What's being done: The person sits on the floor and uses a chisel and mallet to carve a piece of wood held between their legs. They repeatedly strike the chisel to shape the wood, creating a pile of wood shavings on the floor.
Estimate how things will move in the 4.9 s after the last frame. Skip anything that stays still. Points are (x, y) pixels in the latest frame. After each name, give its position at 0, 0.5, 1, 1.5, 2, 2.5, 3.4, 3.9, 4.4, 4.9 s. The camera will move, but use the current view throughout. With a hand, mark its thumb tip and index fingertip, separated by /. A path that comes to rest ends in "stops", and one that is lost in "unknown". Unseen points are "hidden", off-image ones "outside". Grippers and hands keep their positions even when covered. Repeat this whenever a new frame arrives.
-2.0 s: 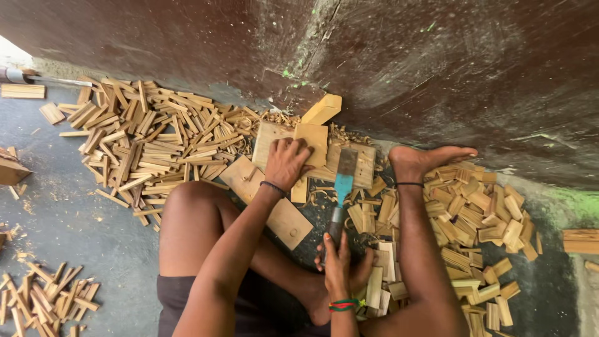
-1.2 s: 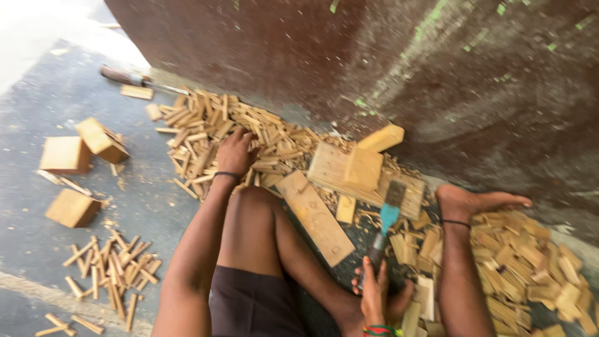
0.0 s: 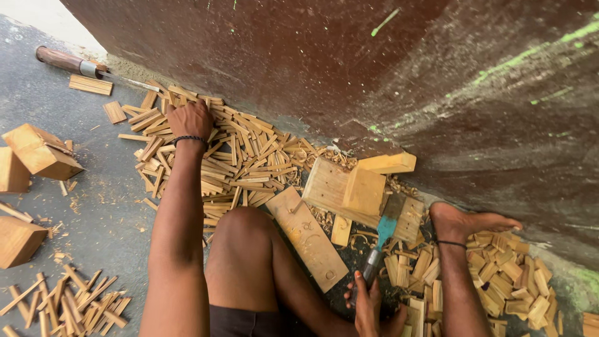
chisel with teal blade and dark handle: (382, 240) (381, 241) (380, 242) (375, 241) (372, 241) (374, 242) (378, 246) (383, 264) (368, 265) (368, 265)
small thin wooden strip: hidden hidden hidden (311, 167) (372, 192) (374, 183) (377, 191) stops
left hand: (206, 98)/(200, 104) (197, 110)/(192, 120) (220, 116)/(206, 115) (303, 173)/(291, 160) (365, 195)/(351, 189) (371, 184)/(351, 183) (354, 197)/(346, 177) (403, 259)/(402, 227) (404, 276)/(391, 265) (405, 275)/(391, 263)
right hand: (358, 269)/(359, 270) (359, 273)/(360, 272) (359, 274)/(360, 273) (356, 274)/(356, 276) (353, 274)/(352, 276) (354, 276)/(354, 278) (364, 292)/(374, 277) (371, 315)/(387, 293) (364, 319)/(372, 294) (369, 317)/(377, 294)

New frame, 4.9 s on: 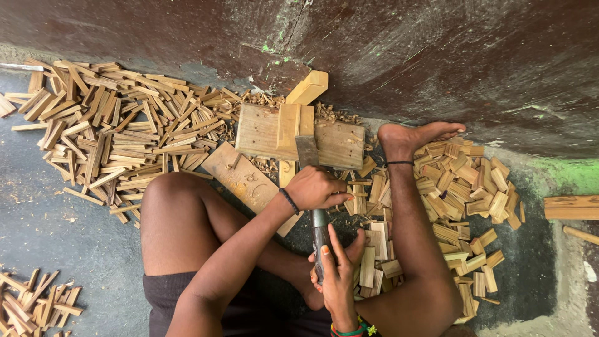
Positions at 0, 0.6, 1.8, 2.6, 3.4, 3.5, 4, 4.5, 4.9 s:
chisel with teal blade and dark handle: (315, 200) (311, 199) (306, 164) (332, 173) (315, 193) (316, 191) (315, 184) (310, 169) (309, 169)
left hand: (349, 199)/(338, 193) (345, 199)/(331, 196) (343, 158)/(332, 150) (371, 169)/(357, 165) (345, 187)/(337, 185) (345, 183)/(329, 182) (344, 175)/(326, 172) (339, 159)/(329, 158) (344, 159)/(333, 155)
right hand: (324, 248)/(332, 225) (313, 252)/(323, 227) (299, 202)/(314, 178) (336, 213)/(341, 191) (316, 242)/(328, 217) (316, 239)/(328, 215) (322, 230)/(328, 208) (303, 211)/(319, 187) (305, 207)/(317, 186)

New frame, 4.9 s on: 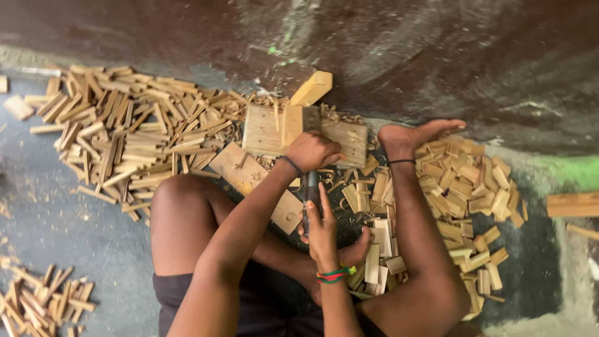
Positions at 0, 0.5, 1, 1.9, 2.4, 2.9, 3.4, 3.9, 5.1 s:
chisel with teal blade and dark handle: (313, 167) (367, 185) (347, 190) (344, 193) (342, 193) (342, 194) (341, 193) (337, 192) (314, 193)
left hand: (346, 157)/(335, 153) (307, 136)/(295, 111) (303, 129)/(294, 106) (306, 135)/(300, 116) (303, 137)/(296, 117) (304, 138)/(301, 124) (302, 138)/(291, 126) (333, 163)/(319, 127) (345, 186)/(323, 183)
right hand: (309, 204)/(321, 184) (362, 226)/(373, 210) (344, 233)/(353, 216) (341, 235)/(351, 219) (340, 236)/(350, 219) (339, 235)/(349, 218) (339, 235)/(349, 219) (337, 242)/(348, 220) (310, 243)/(324, 218)

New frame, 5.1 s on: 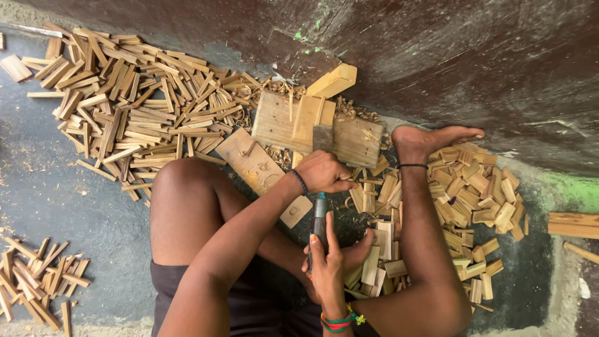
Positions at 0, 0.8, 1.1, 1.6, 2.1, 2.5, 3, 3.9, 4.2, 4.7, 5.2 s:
chisel with teal blade and dark handle: (321, 189) (322, 164) (334, 164) (342, 189) (364, 191) (358, 192) (357, 190) (357, 190) (351, 191) (347, 189) (335, 192)
left hand: (354, 186)/(331, 180) (355, 160)/(336, 154) (370, 170)/(362, 161) (376, 194)/(366, 186) (312, 144)/(312, 119) (311, 144)/(308, 115) (330, 117)/(308, 114) (325, 111)/(301, 111) (317, 138)/(300, 113) (312, 133)/(302, 111) (360, 189)/(361, 156)
right hand: (312, 240)/(328, 216) (313, 206)/(328, 186) (338, 207)/(344, 187) (345, 236)/(352, 215) (355, 236)/(366, 219) (352, 237)/(363, 220) (350, 235)/(361, 219) (349, 237)/(361, 220) (345, 237)/(355, 220) (341, 239)/(353, 220) (332, 244)/(347, 220)

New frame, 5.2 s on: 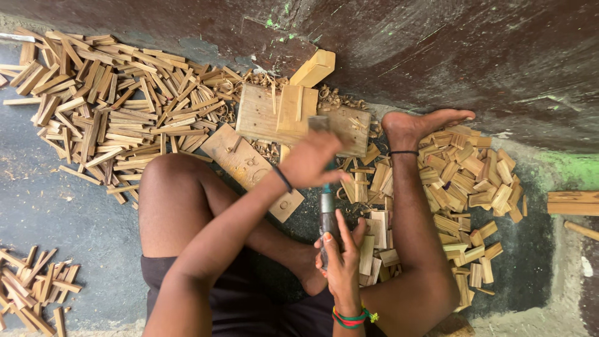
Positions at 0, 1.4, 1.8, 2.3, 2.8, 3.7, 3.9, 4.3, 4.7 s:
chisel with teal blade and dark handle: (326, 183) (308, 177) (307, 175) (308, 167) (306, 154) (314, 175) (314, 170) (313, 163) (310, 162)
left hand: (349, 178)/(349, 145) (335, 180)/(320, 172) (335, 177)/(321, 169) (334, 168)/(320, 161) (335, 154)/(320, 148) (345, 176)/(331, 173) (343, 168)/(324, 165) (340, 155)/(326, 154) (341, 157)/(320, 153)
right hand: (325, 236)/(339, 211) (302, 229)/(318, 201) (300, 224)/(317, 197) (299, 215)/(318, 190) (298, 200)/(314, 175) (315, 226)/(325, 201) (313, 220)/(324, 196) (312, 210)/(324, 186) (304, 209)/(320, 184)

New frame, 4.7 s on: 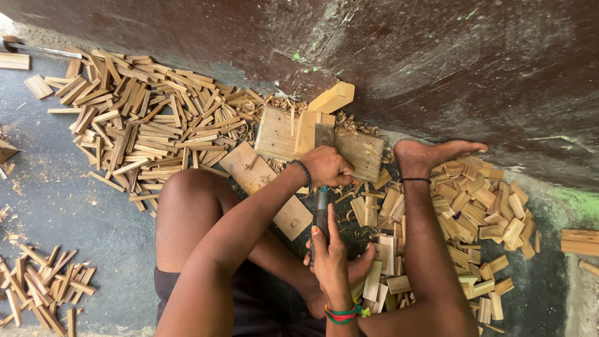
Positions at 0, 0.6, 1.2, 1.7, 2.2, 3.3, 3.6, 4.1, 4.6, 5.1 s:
chisel with teal blade and dark handle: (323, 184) (319, 174) (351, 176) (343, 190) (341, 194) (331, 206) (331, 204) (327, 198) (324, 177) (325, 177)
left hand: (354, 181)/(333, 176) (351, 174)/(335, 168) (321, 156)/(313, 127) (310, 158)/(304, 124) (323, 147)/(310, 117) (363, 211)/(346, 203) (360, 205)/(346, 198) (352, 193)/(343, 190) (349, 173)/(337, 167) (353, 171)/(345, 165)
right hand: (315, 230)/(332, 206) (309, 215)/(326, 192) (340, 223)/(351, 205) (335, 235)/(348, 218) (333, 241)/(347, 223) (330, 261)/(340, 237) (330, 258)/(343, 233) (325, 245)/(338, 221) (313, 226)/(331, 202) (323, 221)/(333, 201)

